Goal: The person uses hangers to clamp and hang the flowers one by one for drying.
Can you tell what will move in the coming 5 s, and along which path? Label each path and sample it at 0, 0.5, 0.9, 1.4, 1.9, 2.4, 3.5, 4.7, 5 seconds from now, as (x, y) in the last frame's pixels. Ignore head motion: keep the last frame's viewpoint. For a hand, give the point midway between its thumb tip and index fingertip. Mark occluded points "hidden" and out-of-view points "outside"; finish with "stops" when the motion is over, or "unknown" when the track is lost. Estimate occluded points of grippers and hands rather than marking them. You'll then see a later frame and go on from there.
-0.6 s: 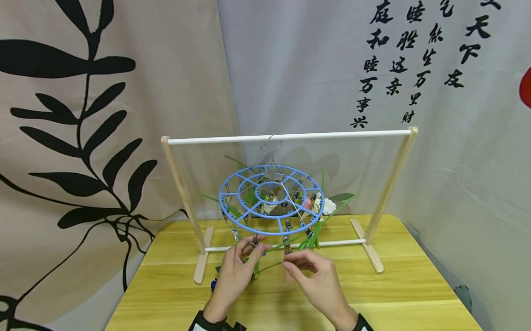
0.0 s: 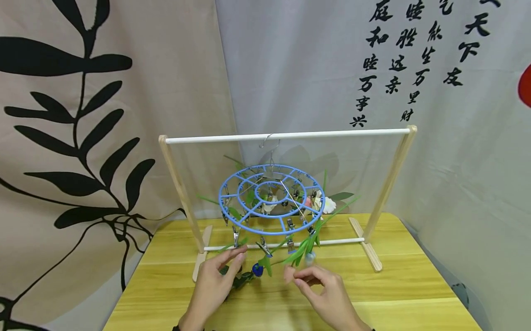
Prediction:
blue rose with dark leaves: (241, 279) (237, 284) (239, 289) (238, 314) (243, 325) (250, 322) (278, 309) (290, 318) (288, 316)
left hand: (243, 251) (230, 279) (229, 291) (228, 312) (231, 316) (238, 313) (263, 294) (292, 251) (290, 248)
right hand: (291, 279) (282, 297) (275, 306) (275, 301) (282, 320) (293, 315) (312, 269) (310, 264) (308, 259)

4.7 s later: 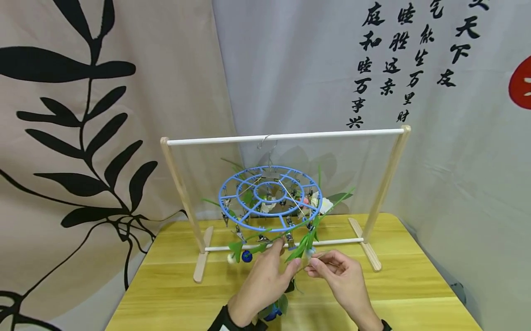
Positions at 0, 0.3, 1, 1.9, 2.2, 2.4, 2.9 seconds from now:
blue rose with dark leaves: (283, 299) (281, 293) (278, 274) (273, 267) (273, 263) (272, 262) (272, 259)
left hand: (291, 249) (289, 245) (280, 237) (275, 237) stops
right hand: (309, 261) (307, 256) (302, 244) (297, 245) stops

